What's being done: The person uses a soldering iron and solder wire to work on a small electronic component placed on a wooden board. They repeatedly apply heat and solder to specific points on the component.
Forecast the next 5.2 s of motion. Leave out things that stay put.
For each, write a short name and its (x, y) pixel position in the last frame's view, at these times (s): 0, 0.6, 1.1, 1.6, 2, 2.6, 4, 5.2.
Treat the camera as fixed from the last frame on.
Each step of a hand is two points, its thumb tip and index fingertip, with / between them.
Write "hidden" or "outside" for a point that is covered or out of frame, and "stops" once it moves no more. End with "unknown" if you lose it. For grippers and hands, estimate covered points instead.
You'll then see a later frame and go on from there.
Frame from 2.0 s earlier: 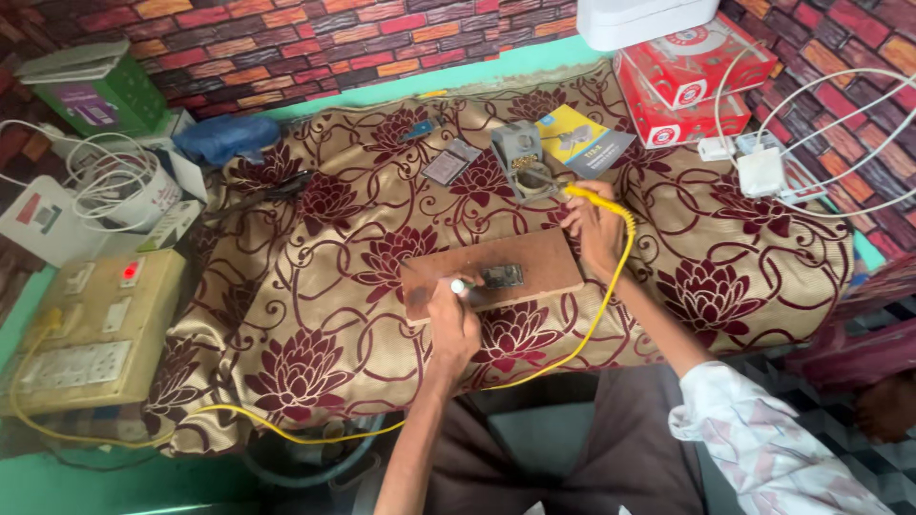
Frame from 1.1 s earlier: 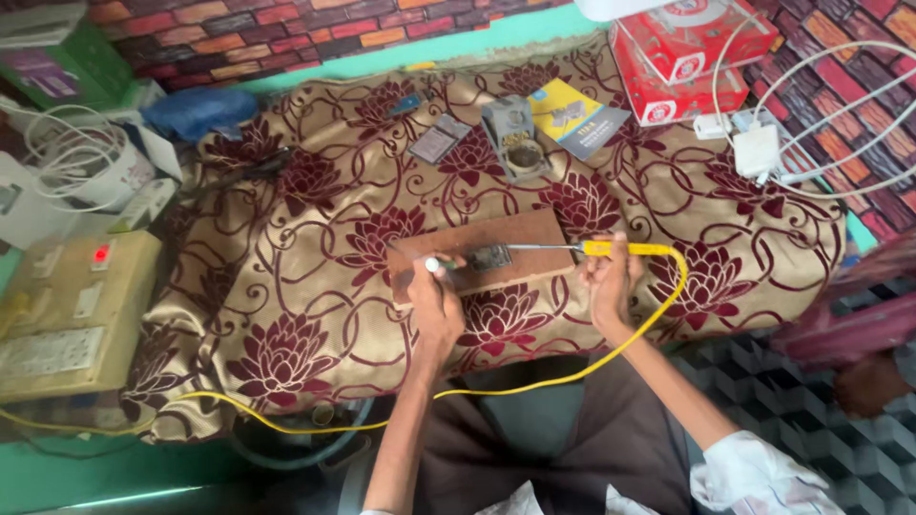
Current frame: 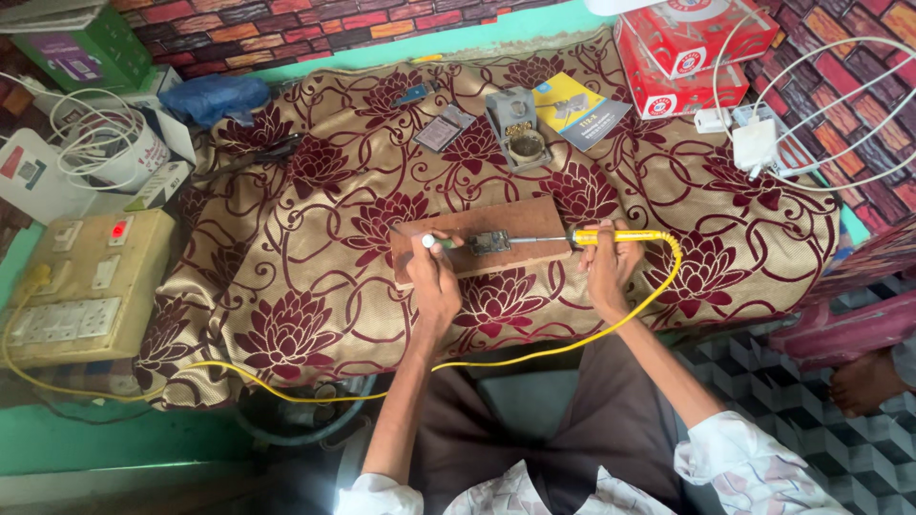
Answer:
yellow soldering iron: (581, 237) (556, 216) (582, 195) (587, 166) (578, 181) (600, 251) (586, 261) (595, 255)
green and white precision screwdriver: (439, 242) (443, 246) (441, 249) (456, 258) (459, 272) (441, 270) (446, 282) (460, 276)
small circuit board: (490, 242) (490, 242) (490, 242) (490, 242) (490, 242) (490, 242) (492, 257) (498, 260)
left hand: (432, 238)/(443, 233) (438, 246)/(447, 237) (438, 252)/(445, 242) (453, 260)/(459, 252) (456, 272)/(463, 266) (434, 270)/(442, 264) (439, 290)/(444, 276) (452, 282)/(455, 270)
right hand: (602, 217)/(586, 232) (554, 207)/(563, 218) (598, 182)/(589, 189) (593, 166)/(590, 153) (580, 188)/(578, 173) (642, 237)/(618, 243) (622, 247)/(602, 254) (637, 238)/(626, 247)

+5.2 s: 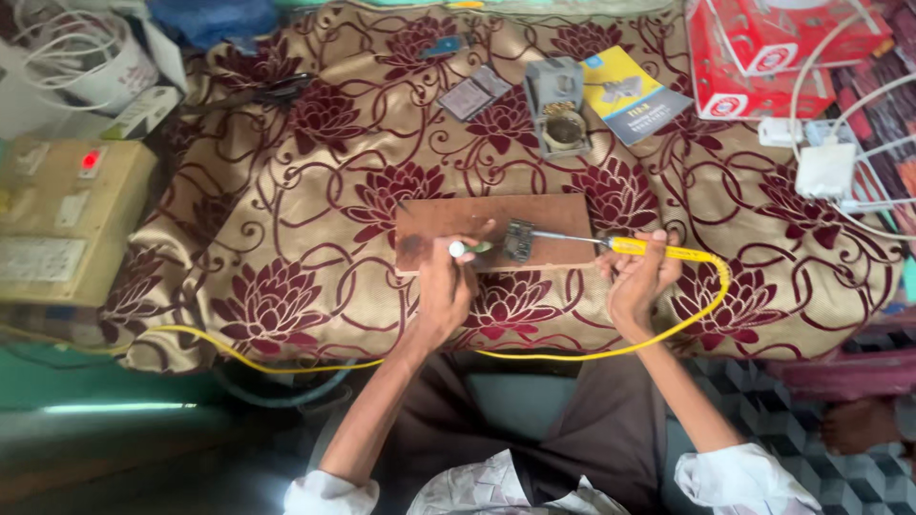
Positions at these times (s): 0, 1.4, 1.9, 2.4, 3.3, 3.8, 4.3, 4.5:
yellow soldering iron: (615, 245) (592, 231) (580, 230) (616, 231) (618, 239) (619, 245) (614, 241) (611, 228)
green and white precision screwdriver: (471, 248) (477, 208) (464, 233) (470, 215) (453, 230) (457, 240) (462, 237) (468, 231)
small circuit board: (518, 240) (521, 228) (524, 219) (528, 218) (523, 231) stops
left hand: (461, 252)/(466, 239) (462, 211)/(474, 197) (450, 234)/(458, 226) (458, 214)/(467, 207) (441, 228)/(450, 223) (448, 238)/(455, 232) (454, 238)/(462, 231) (460, 231)/(467, 222)
right hand: (665, 234)/(650, 241) (630, 219)/(614, 229) (616, 220)/(600, 228) (658, 222)/(638, 230) (659, 230)/(642, 234) (656, 237)/(644, 250) (645, 229)/(637, 246) (638, 213)/(636, 232)

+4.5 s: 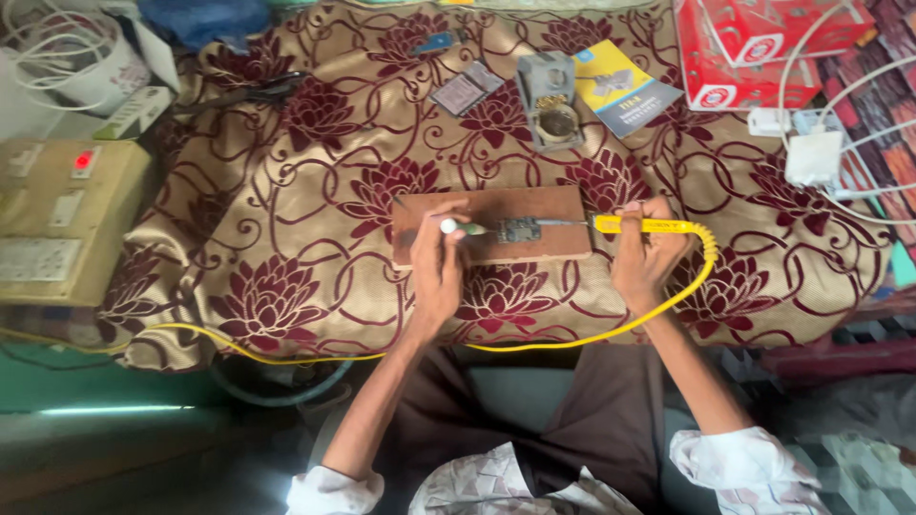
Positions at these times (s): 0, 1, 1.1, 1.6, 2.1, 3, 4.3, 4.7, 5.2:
yellow soldering iron: (604, 223) (599, 219) (599, 221) (595, 224) (630, 172) (614, 221) (650, 93) (626, 218) (607, 226)
green and white precision screwdriver: (462, 227) (369, 191) (369, 191) (369, 191) (369, 191) (427, 198) (453, 207) stops
left hand: (455, 228)/(461, 219) (118, 144)/outside (108, 169)/(19, 188) (112, 184)/(72, 177) (352, 202)/(334, 172) (418, 195)/(425, 194) (444, 206)/(449, 199) (441, 208)/(449, 203) (444, 199)/(455, 200)
right hand: (630, 208)/(629, 227) (623, 199)/(627, 224) (624, 201)/(626, 223) (617, 206)/(617, 223) (679, 180)/(647, 172) (655, 204)/(626, 212) (684, 91)/(661, 93) (678, 206)/(635, 214) (650, 213)/(615, 223)

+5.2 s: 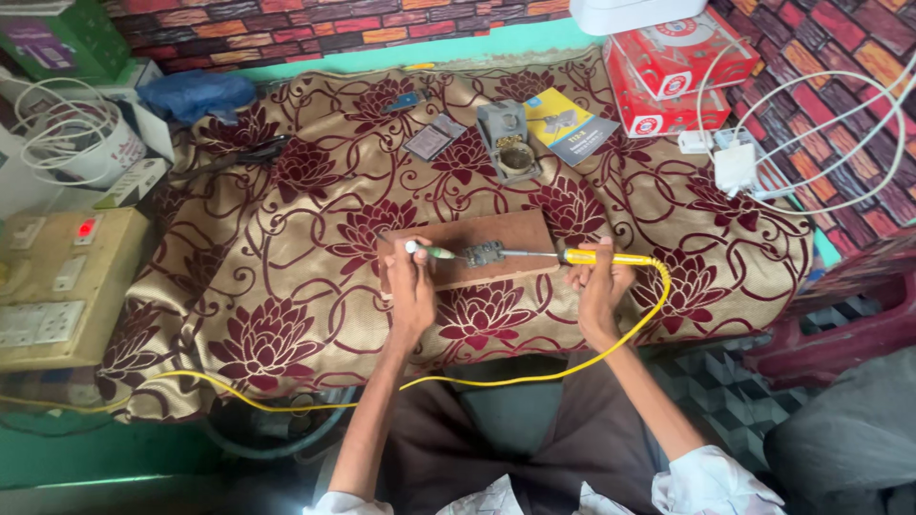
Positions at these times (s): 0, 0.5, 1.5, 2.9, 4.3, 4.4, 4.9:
yellow soldering iron: (572, 256) (578, 260) (591, 260) (614, 196) (564, 154) (584, 185) (592, 251)
green and white precision screwdriver: (428, 250) (427, 255) (431, 260) (432, 265) (440, 267) (438, 267) (430, 270)
left hand: (419, 246)/(430, 246) (417, 256)/(423, 249) (420, 262)/(431, 257) (420, 270)/(433, 264) (433, 271)/(441, 265) (430, 275)/(438, 266) (416, 275)/(426, 267)
right hand: (608, 241)/(580, 253) (614, 246)/(584, 255) (626, 250)/(599, 255) (647, 198)/(630, 186) (605, 143)/(572, 159) (635, 170)/(598, 184) (640, 240)/(603, 254)

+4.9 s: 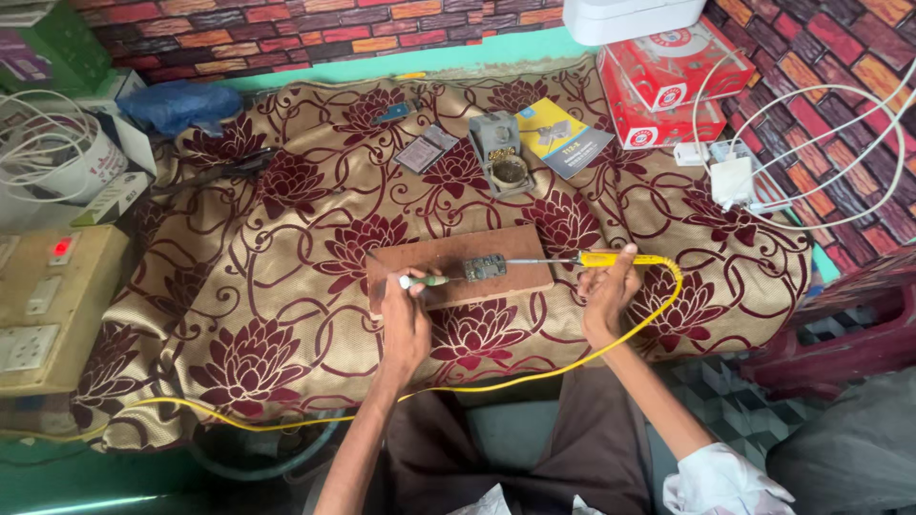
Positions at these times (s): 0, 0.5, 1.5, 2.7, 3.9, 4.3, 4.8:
yellow soldering iron: (587, 259) (580, 271) (575, 278) (557, 196) (586, 289) (581, 291) (578, 292)
green and white precision screwdriver: (422, 282) (419, 289) (420, 295) stops
left hand: (410, 285)/(420, 276) (406, 296)/(416, 286) (409, 303)/(417, 293) (415, 307)/(420, 294) stops
right hand: (635, 248)/(598, 262) (620, 256)/(587, 268) (613, 264)/(580, 275) (566, 196)/(559, 192) (629, 275)/(601, 283) (618, 276)/(597, 287) (614, 278)/(594, 290)

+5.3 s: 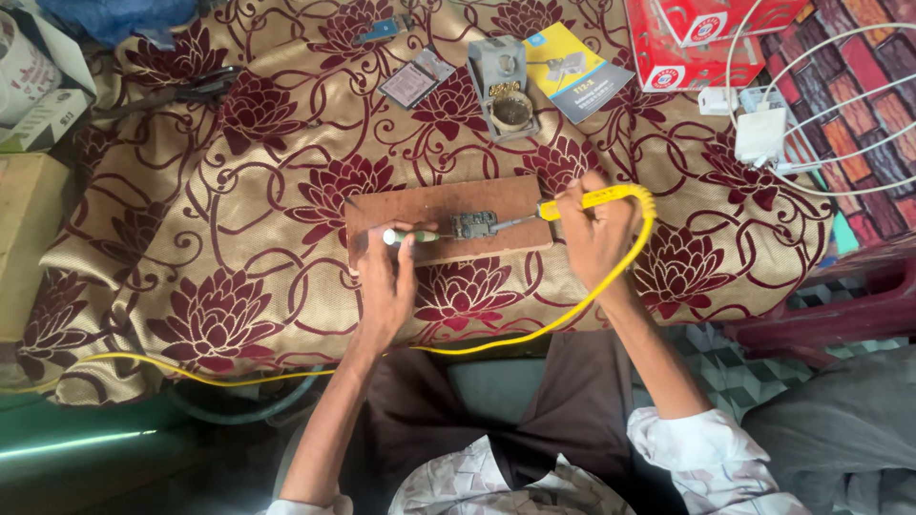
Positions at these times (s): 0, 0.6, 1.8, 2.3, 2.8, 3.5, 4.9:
yellow soldering iron: (551, 209) (548, 194) (596, 171) (547, 139) (555, 138) (588, 229) (558, 213)
right hand: (571, 190)/(576, 213) (554, 170)/(557, 193) (610, 181)/(622, 174) (555, 152)/(556, 136) (562, 148)/(563, 130) (636, 217)/(609, 220) (579, 194)/(582, 216)

